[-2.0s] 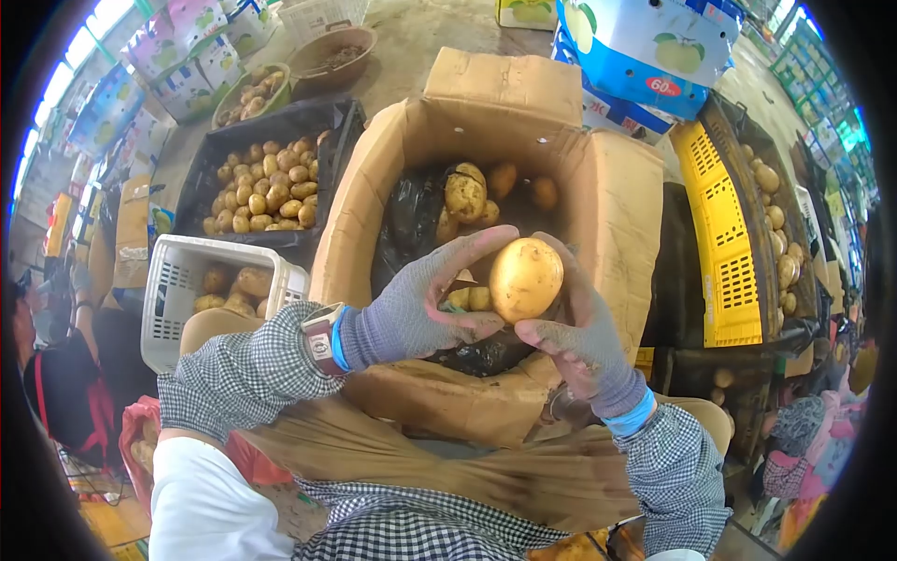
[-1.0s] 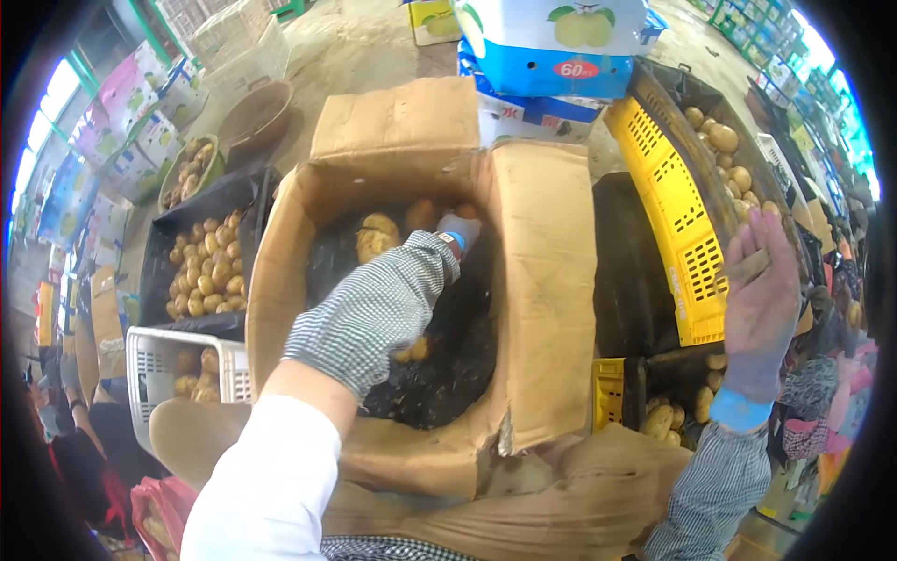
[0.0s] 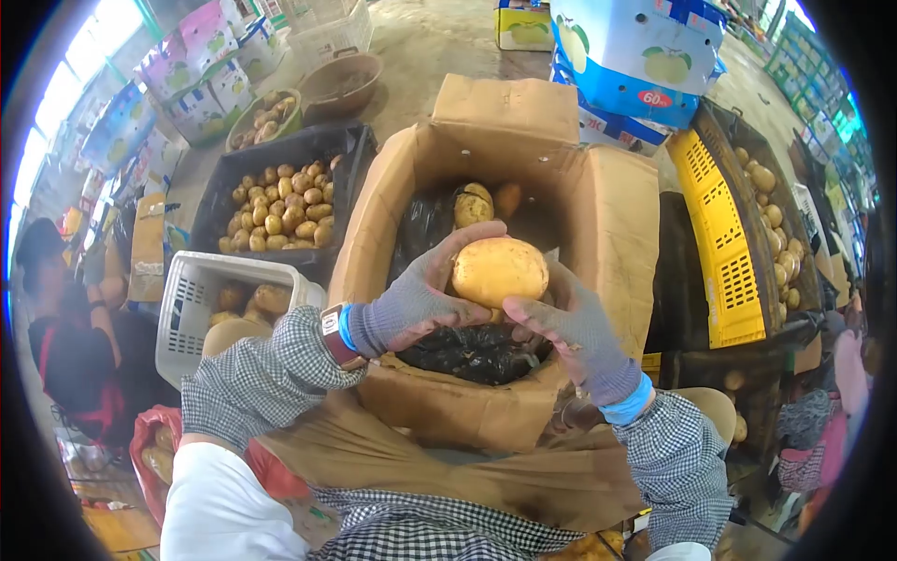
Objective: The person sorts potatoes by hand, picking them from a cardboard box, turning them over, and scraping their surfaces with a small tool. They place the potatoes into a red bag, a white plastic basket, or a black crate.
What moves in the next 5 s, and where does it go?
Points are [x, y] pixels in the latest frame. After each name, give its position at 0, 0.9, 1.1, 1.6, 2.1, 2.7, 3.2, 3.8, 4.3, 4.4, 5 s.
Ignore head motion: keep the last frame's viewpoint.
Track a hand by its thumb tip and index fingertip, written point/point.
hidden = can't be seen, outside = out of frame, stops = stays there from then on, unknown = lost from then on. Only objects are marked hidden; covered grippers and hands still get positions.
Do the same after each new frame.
oval yellow potato: [499, 272] [488, 290] [482, 293] [471, 271] [475, 277] [462, 271] [474, 277] [492, 273] [518, 291] [597, 255] hidden
oval orange-brown potato: [507, 199] [507, 199] [507, 199] [507, 199] [507, 199] [507, 199] [507, 199] [507, 199] [507, 199] [507, 199] [527, 199]
small scraper blade with green cord: [551, 262] [535, 280] [539, 275] [550, 260] [529, 270] [508, 267] [473, 289] [539, 239] [652, 243] [671, 244] [760, 252]
left hand: [492, 325]/[506, 231] [488, 336]/[476, 268] [487, 337]/[471, 277] [485, 306]/[495, 240] [493, 314]/[495, 252] [478, 309]/[477, 237] [483, 319]/[480, 253] [487, 323]/[485, 242] [497, 327]/[496, 270] [480, 308]/[480, 279] [519, 201]/[512, 202]
right hand: [513, 298]/[510, 267] [510, 302]/[501, 280] [509, 305]/[498, 286] [533, 287]/[549, 230] [540, 269]/[524, 252] [514, 272]/[512, 248] [475, 302]/[478, 267] [504, 297]/[521, 244] [544, 277]/[528, 280] [632, 248]/[604, 247] [784, 229]/[765, 208]

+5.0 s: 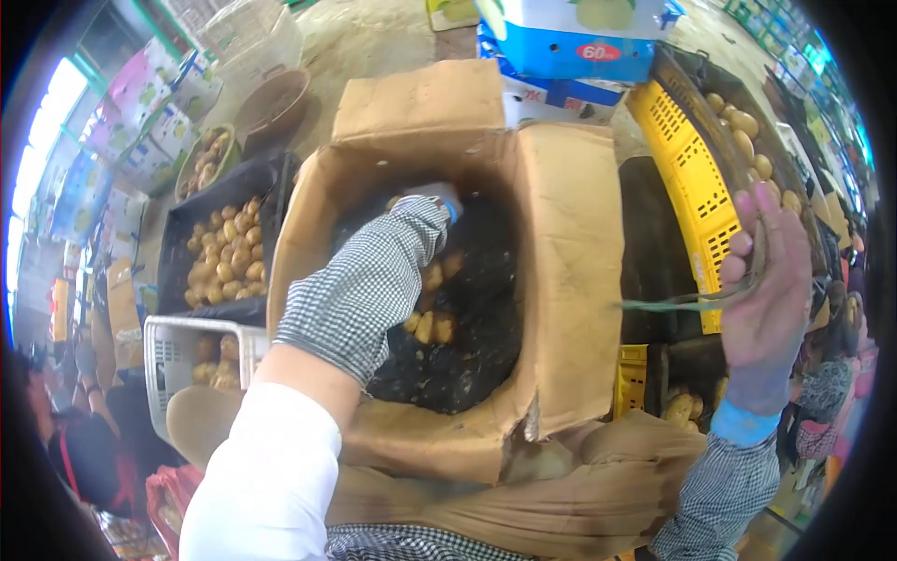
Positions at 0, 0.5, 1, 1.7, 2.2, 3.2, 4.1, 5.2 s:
oval orange-brown potato: [450, 207] [475, 203] [365, 370] [368, 358] [544, 258] hidden hidden hidden
large dirt-speckled potato: [398, 228] [398, 228] [398, 228] [398, 228] [398, 228] [398, 228] [383, 286] [407, 338]
small scraper blade with green cord: [757, 255] [670, 278] [563, 296] [403, 315] hidden hidden [538, 282] [458, 289]
left hand: [453, 204]/[449, 205] [479, 205]/[473, 191] [353, 426]/[352, 324] [371, 411]/[347, 293] [351, 338]/[361, 290] [342, 359]/[347, 317] [346, 255]/[403, 266] [384, 405]/[358, 284]
right hand: [792, 222]/[761, 187] [701, 242]/[661, 208] [429, 343]/[380, 355] [379, 411]/[404, 310] [580, 296]/[546, 258] unknown

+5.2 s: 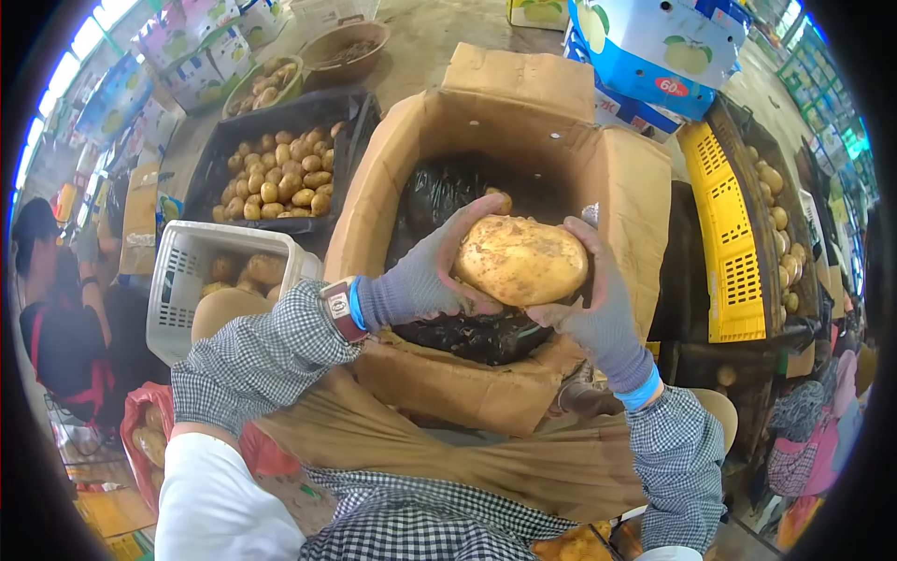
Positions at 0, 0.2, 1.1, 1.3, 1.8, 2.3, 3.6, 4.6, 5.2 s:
large dirt-speckled potato: [521, 259] [522, 267] [204, 264] [221, 294] hidden hidden hidden hidden hidden
large round yellow potato: [482, 238] [482, 238] [482, 238] [482, 238] [482, 238] [482, 238] [489, 212] [483, 262] [479, 257]
small scraper blade with green cord: [590, 219] [593, 230] [685, 203] [701, 194] [706, 201] [724, 218] [598, 234] [547, 241] [537, 239]
left hand: [498, 313]/[501, 199] [504, 308]/[515, 213] [187, 249]/[195, 251] [195, 267]/[193, 267] [478, 237]/[497, 192] [370, 71]/[370, 58] [470, 158]/[508, 194] [436, 218]/[491, 232] [439, 215]/[497, 242]
right hand: [530, 314]/[564, 229] [533, 314]/[566, 237] [664, 245]/[665, 206] [690, 233]/[685, 198] [689, 237]/[682, 205] [710, 264]/[705, 221] [565, 273]/[578, 240] [568, 251]/[555, 221] [550, 254]/[538, 228]

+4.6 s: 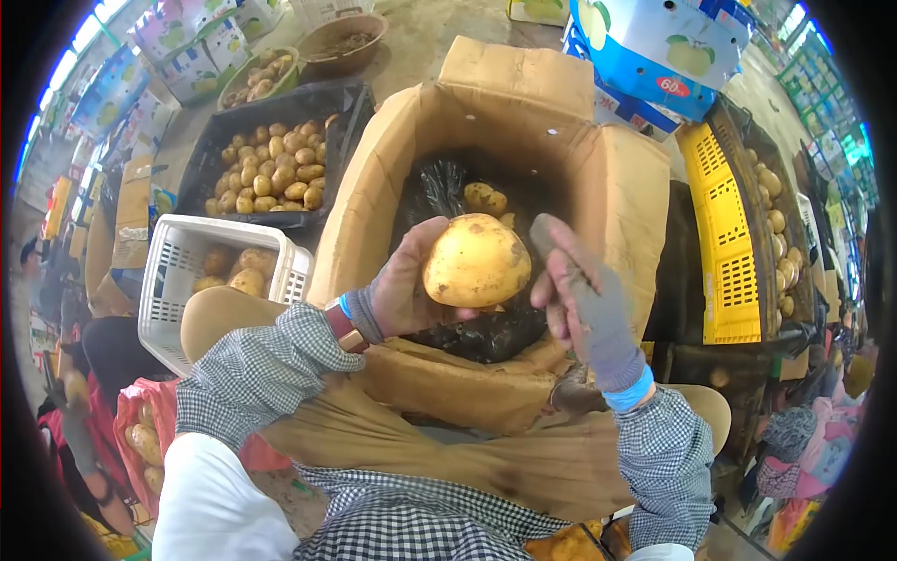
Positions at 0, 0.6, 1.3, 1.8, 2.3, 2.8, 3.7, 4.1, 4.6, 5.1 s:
large round yellow potato: [476, 261] [472, 255] [472, 258] [475, 253] [485, 262] [512, 249] [516, 267] [820, 330] hidden hidden
small scraper blade with green cord: [542, 241] [533, 239] [513, 243] [485, 257] [515, 228] [549, 195] [551, 218] [615, 215] [687, 214] [743, 215]
left hand: [428, 216]/[485, 230] [432, 212]/[491, 241] [437, 220]/[489, 245] [439, 221]/[476, 227] [481, 273]/[476, 235] [486, 290]/[479, 199] [488, 309]/[485, 211] [438, 250]/[456, 222] [433, 284]/[444, 255] [484, 285]/[477, 268]
right hand: [564, 253]/[551, 220] [545, 255]/[533, 227] [524, 263]/[515, 228] [493, 284]/[490, 246] [550, 245]/[548, 220] [551, 265]/[539, 205] [532, 292]/[544, 226] [838, 373]/[840, 341] unknown

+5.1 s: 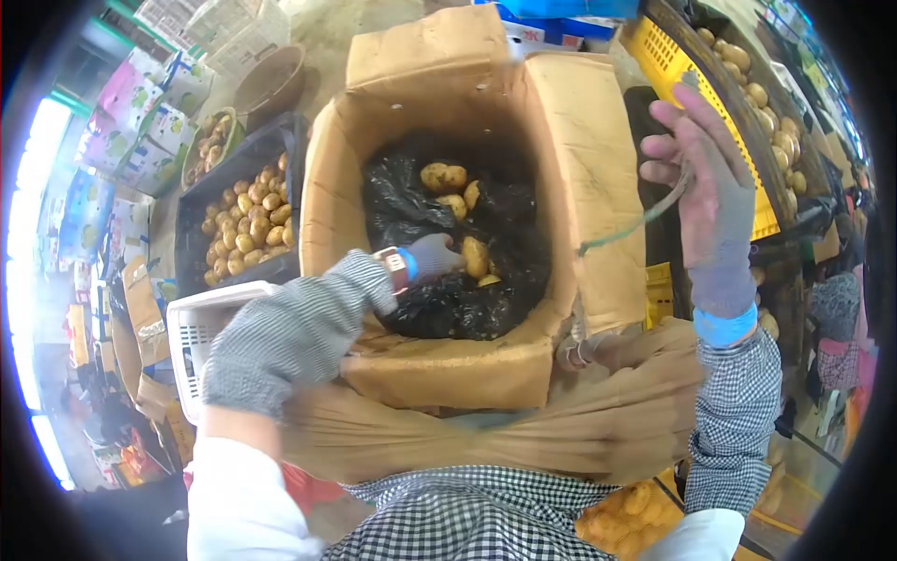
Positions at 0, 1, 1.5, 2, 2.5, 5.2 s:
large oblong yellow potato: [475, 257] [438, 267] [453, 264] [417, 247] [428, 253] hidden
small scraper blade with green cord: [690, 93] [503, 194] [497, 195] [442, 189] [445, 190] hidden
left hand: [464, 264]/[454, 248] [402, 260]/[446, 249] [414, 256]/[462, 267] [369, 236]/[407, 233] [379, 238]/[434, 248] [471, 179]/[515, 213]
right hand: [698, 129]/[683, 100] [514, 237]/[504, 192] [452, 283]/[493, 212] [434, 257]/[447, 204] [473, 204]/[453, 200] [493, 199]/[491, 187]

